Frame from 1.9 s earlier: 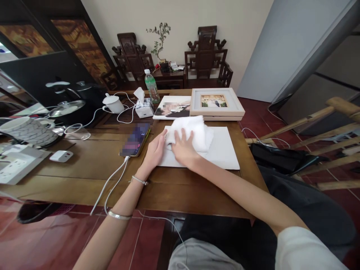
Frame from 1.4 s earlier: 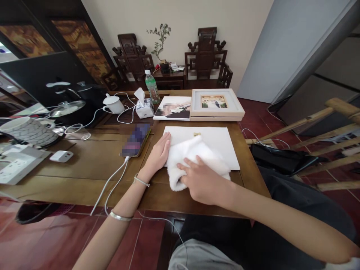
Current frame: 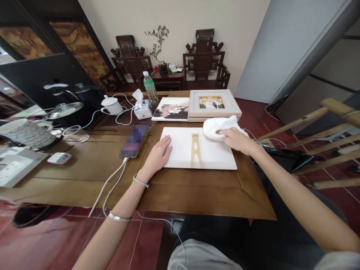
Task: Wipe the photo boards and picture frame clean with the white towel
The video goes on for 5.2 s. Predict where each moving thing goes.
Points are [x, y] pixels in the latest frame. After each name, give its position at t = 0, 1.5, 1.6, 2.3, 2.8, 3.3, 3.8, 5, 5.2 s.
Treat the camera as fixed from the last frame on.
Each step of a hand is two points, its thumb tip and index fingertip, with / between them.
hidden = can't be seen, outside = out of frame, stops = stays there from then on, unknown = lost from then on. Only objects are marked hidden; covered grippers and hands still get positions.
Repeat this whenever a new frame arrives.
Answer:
white towel: [220, 127] [223, 145] [225, 150] [205, 126] [200, 130] [202, 166] [194, 127] [190, 133] [188, 122]
right hand: [228, 138]/[215, 138] [227, 163]/[211, 161] [229, 169]/[213, 167] [213, 134]/[203, 135] [198, 144]/[188, 142] [195, 190]/[186, 188] [193, 135]/[183, 136] [186, 146]/[178, 146] [182, 130]/[179, 134]

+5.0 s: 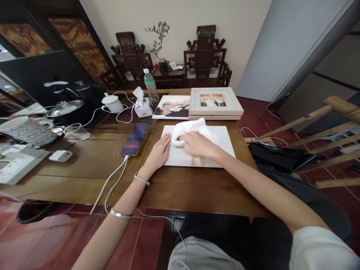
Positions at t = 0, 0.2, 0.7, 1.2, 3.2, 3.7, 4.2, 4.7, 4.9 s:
white towel: [191, 131] [190, 120] [193, 137] [194, 149] [202, 121] [233, 150] [225, 142] [220, 123] [224, 142]
right hand: [188, 144]/[179, 144] [184, 128]/[180, 132] [186, 153]/[179, 153] [188, 165]/[181, 167] [199, 126]/[197, 130] [237, 170]/[221, 170] [231, 156]/[217, 157] [221, 136]/[208, 135] [227, 161]/[213, 159]

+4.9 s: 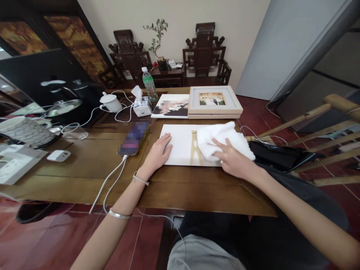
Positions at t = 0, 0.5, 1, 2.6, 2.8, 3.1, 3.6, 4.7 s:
white towel: [223, 141] [227, 166] [233, 136] [245, 172] [248, 149] [255, 124] [230, 160] [231, 163]
dark bride photo board with white back: [195, 146] [195, 146] [196, 145] [201, 164] [195, 166] [174, 160] [165, 151] [158, 145]
left hand: [172, 146]/[174, 137] [172, 145]/[173, 138] [168, 142]/[163, 133] [182, 187]/[183, 173] [176, 196]/[175, 176] [163, 190]/[159, 173] [157, 175]/[156, 163] [149, 171]/[146, 159]
right hand: [225, 160]/[211, 158] [244, 186]/[228, 190] [234, 152]/[221, 148] [230, 140]/[222, 147] [257, 128]/[253, 130] [246, 149]/[249, 158] [218, 156]/[214, 157] [174, 115]/[174, 112]

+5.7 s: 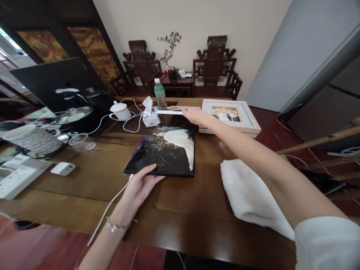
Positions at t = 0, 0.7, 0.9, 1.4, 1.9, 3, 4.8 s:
dark bride photo board with white back: [166, 150] [176, 130] [178, 130] hidden hidden hidden hidden
white couple portrait photo board: [177, 110] [175, 108] [177, 114] [181, 118] stops
light wooden picture frame with golden-toned wedding photo: [226, 115] [226, 115] [226, 115] [226, 115] [226, 115] [226, 115] [202, 139]
left hand: [156, 166]/[157, 155] [174, 138]/[172, 134] [178, 135]/[174, 133] [180, 131]/[180, 128] [177, 128]/[180, 127] [178, 126]/[179, 133] [159, 157]/[168, 154]
right hand: [189, 114]/[185, 113] [187, 111]/[184, 109] [186, 117]/[182, 114] [183, 127]/[182, 125] [196, 119]/[195, 119] [248, 124]/[248, 123] [293, 208]/[294, 211]

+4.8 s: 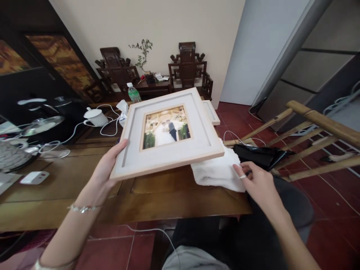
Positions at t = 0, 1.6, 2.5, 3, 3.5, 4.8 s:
white towel: [219, 170] [253, 144] [211, 151] [212, 150] [212, 150] [189, 124]
light wooden picture frame with golden-toned wedding photo: [166, 128] [163, 153] [178, 150] stops
left hand: [128, 146]/[138, 144] [133, 167]/[136, 162] [155, 153]/[154, 158] [157, 155]/[166, 143] [159, 152]/[165, 144] [156, 159]/[164, 146]
right hand: [235, 167]/[239, 171] [267, 134]/[262, 129] [217, 167]/[202, 167] [216, 167]/[201, 166] [215, 166]/[202, 167] [183, 135]/[177, 136]

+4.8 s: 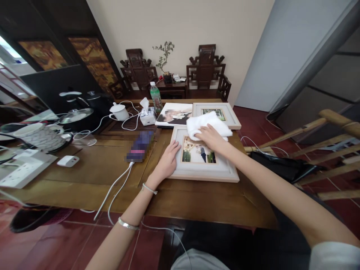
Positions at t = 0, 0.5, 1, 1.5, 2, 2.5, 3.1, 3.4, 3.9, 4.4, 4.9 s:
white towel: [207, 125] [231, 148] [231, 148] [237, 160] [224, 138] [221, 152] [218, 137] [215, 129] [214, 165] [197, 130] [205, 155]
left hand: [174, 157]/[183, 145] [177, 153]/[183, 145] [180, 151]/[182, 142] [179, 151]/[181, 143] [176, 151]/[181, 143] [179, 151]/[182, 143] [178, 151]/[182, 143] [178, 151]/[182, 143] [179, 150]/[182, 143] [178, 147]/[178, 137] [179, 148]/[180, 139]
right hand: [203, 136]/[196, 136] [240, 166]/[225, 167] [239, 165]/[223, 165] [241, 178]/[222, 173] [228, 150]/[211, 143] [217, 167]/[203, 162] [215, 149]/[202, 141] [211, 142]/[199, 138] [211, 183]/[194, 182] [185, 143]/[182, 142] [196, 174]/[192, 175]

